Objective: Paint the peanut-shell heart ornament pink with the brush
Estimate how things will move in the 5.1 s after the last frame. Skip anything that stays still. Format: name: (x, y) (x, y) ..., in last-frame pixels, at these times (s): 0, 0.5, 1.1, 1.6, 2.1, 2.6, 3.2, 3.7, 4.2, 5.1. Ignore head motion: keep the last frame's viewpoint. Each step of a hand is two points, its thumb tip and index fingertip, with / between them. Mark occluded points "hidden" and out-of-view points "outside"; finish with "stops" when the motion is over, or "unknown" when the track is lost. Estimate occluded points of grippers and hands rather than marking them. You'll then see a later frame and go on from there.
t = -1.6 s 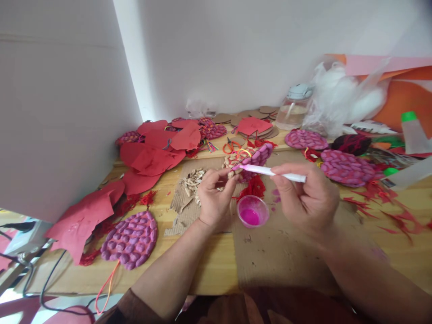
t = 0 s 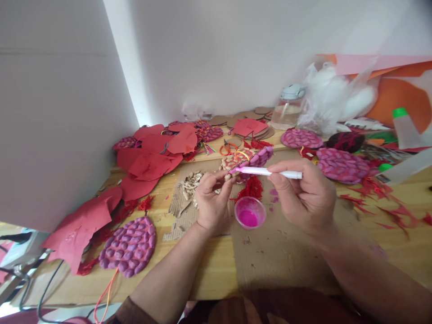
white brush pen with pink tip: (270, 172) (265, 175) (265, 177) (263, 178) (261, 174) (266, 168) (263, 171) (260, 172) (257, 178) (255, 177)
right hand: (272, 177)/(272, 170) (267, 178)/(264, 175) (265, 180)/(264, 175) (264, 181)/(264, 179) (266, 177)/(264, 173) (269, 172)/(267, 166) (266, 176)/(264, 169) (264, 176)/(262, 172) (258, 182)/(257, 177) (256, 180)/(256, 178)

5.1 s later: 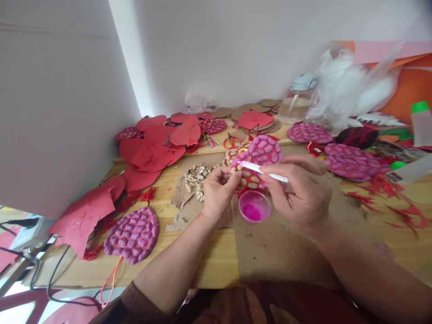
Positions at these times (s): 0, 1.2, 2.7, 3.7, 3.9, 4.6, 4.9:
pink peanut-shell heart ornament: (259, 160) (259, 159) (251, 158) (251, 157) (251, 158) (258, 158) (263, 162)
white brush pen with pink tip: (263, 170) (262, 170) (255, 203) (255, 201) (255, 202) (281, 165) (275, 164)
right hand: (264, 173)/(263, 171) (265, 172)/(264, 169) (255, 202)/(257, 206) (255, 200)/(255, 206) (254, 200)/(255, 205) (286, 159)/(285, 160) (276, 166)/(274, 161)

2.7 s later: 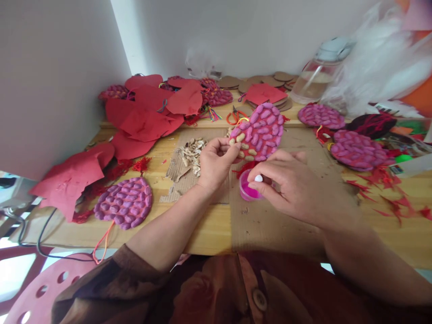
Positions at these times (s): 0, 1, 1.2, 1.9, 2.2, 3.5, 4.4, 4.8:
pink peanut-shell heart ornament: (260, 133) (260, 132) (260, 133) (269, 134) (274, 138) (275, 140) stops
white brush pen with pink tip: (257, 182) (258, 180) (257, 181) (298, 141) (291, 139) (285, 142) (290, 140) (292, 139)
left hand: (243, 141)/(236, 145) (242, 142)/(235, 145) (244, 142)/(235, 145) (250, 144)/(239, 148) (256, 147)/(244, 150) stops
right hand: (258, 181)/(259, 185) (257, 178)/(257, 184) (257, 179)/(256, 184) (306, 134)/(303, 136) (292, 143)/(290, 136) (284, 144)/(283, 139) (290, 143)/(289, 137) (290, 141)/(290, 136)

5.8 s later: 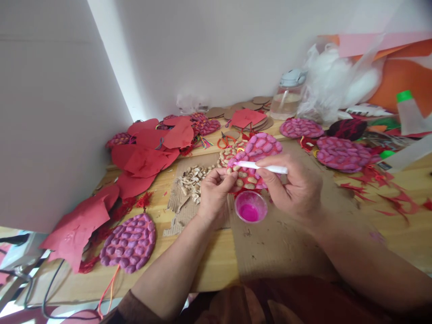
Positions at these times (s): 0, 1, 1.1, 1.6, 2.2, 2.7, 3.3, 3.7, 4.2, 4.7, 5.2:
pink peanut-shell heart ornament: (257, 161) (258, 161) (259, 161) (259, 161) (259, 160) (259, 159) (258, 157) (257, 155) (258, 156) (250, 154) (245, 155)
white brush pen with pink tip: (261, 167) (261, 166) (264, 163) (265, 162) (262, 165) (269, 160) (268, 163) (269, 168) (268, 169) (270, 165) (252, 200)
left hand: (240, 172)/(232, 174) (242, 172)/(232, 174) (242, 173)/(232, 175) (241, 172)/(232, 175) (243, 173)/(232, 175) (243, 173)/(231, 175) (241, 173)/(231, 174) (240, 174)/(231, 174) (242, 175)/(233, 174) (237, 169)/(228, 173) (232, 168)/(225, 171)
right hand: (262, 169)/(261, 166) (264, 167)/(261, 164) (266, 165)/(263, 162) (266, 164)/(264, 160) (264, 166)/(261, 163) (267, 164)/(267, 158) (266, 167)/(267, 163) (266, 171)/(268, 167) (264, 170)/(267, 169) (267, 168)/(266, 166) (251, 201)/(250, 204)

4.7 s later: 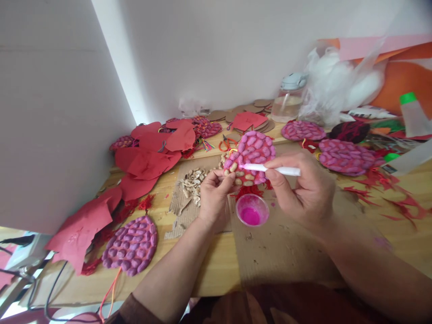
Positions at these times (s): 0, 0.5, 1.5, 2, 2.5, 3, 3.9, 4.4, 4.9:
white brush pen with pink tip: (270, 168) (253, 204) (251, 205) (278, 166) (261, 173) (259, 174) (263, 172) (268, 168) (264, 167)
right hand: (268, 171)/(267, 169) (252, 204)/(251, 208) (250, 204)/(257, 212) (281, 165)/(275, 161) (262, 175)/(259, 171) (259, 177)/(256, 174) (263, 174)/(262, 172) (272, 170)/(269, 169) (268, 170)/(265, 168)

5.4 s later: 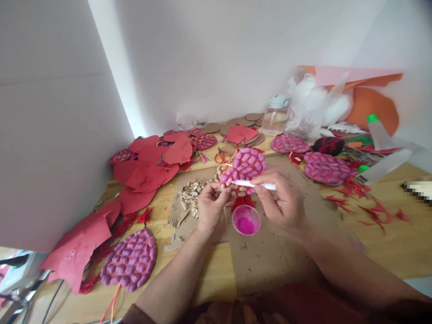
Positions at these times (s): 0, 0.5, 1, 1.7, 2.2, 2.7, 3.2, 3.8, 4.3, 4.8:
pink peanut-shell heart ornament: (245, 170) (241, 171) (234, 171) (246, 180) (245, 181) (253, 184) (257, 162) (244, 157) (243, 161) (242, 162)
white brush pen with pink tip: (253, 184) (257, 174) (284, 170) (284, 188) (283, 210) (279, 214) (288, 176) (264, 170) (257, 174) (259, 171)
left hand: (231, 188)/(224, 189) (229, 186)/(224, 188) (226, 188)/(217, 190) (242, 199)/(230, 202) (242, 198)/(229, 200) (245, 201)/(235, 203) (245, 185)/(232, 184) (234, 180)/(224, 182) (234, 182)/(223, 186) (232, 183)/(224, 187)
right hand: (257, 187)/(253, 184) (267, 171)/(261, 172) (294, 162)/(285, 167) (297, 181)/(286, 183) (295, 204)/(283, 203) (291, 207)/(285, 208) (289, 173)/(291, 168) (262, 176)/(261, 169) (257, 178)/(254, 171) (258, 177)/(256, 170)

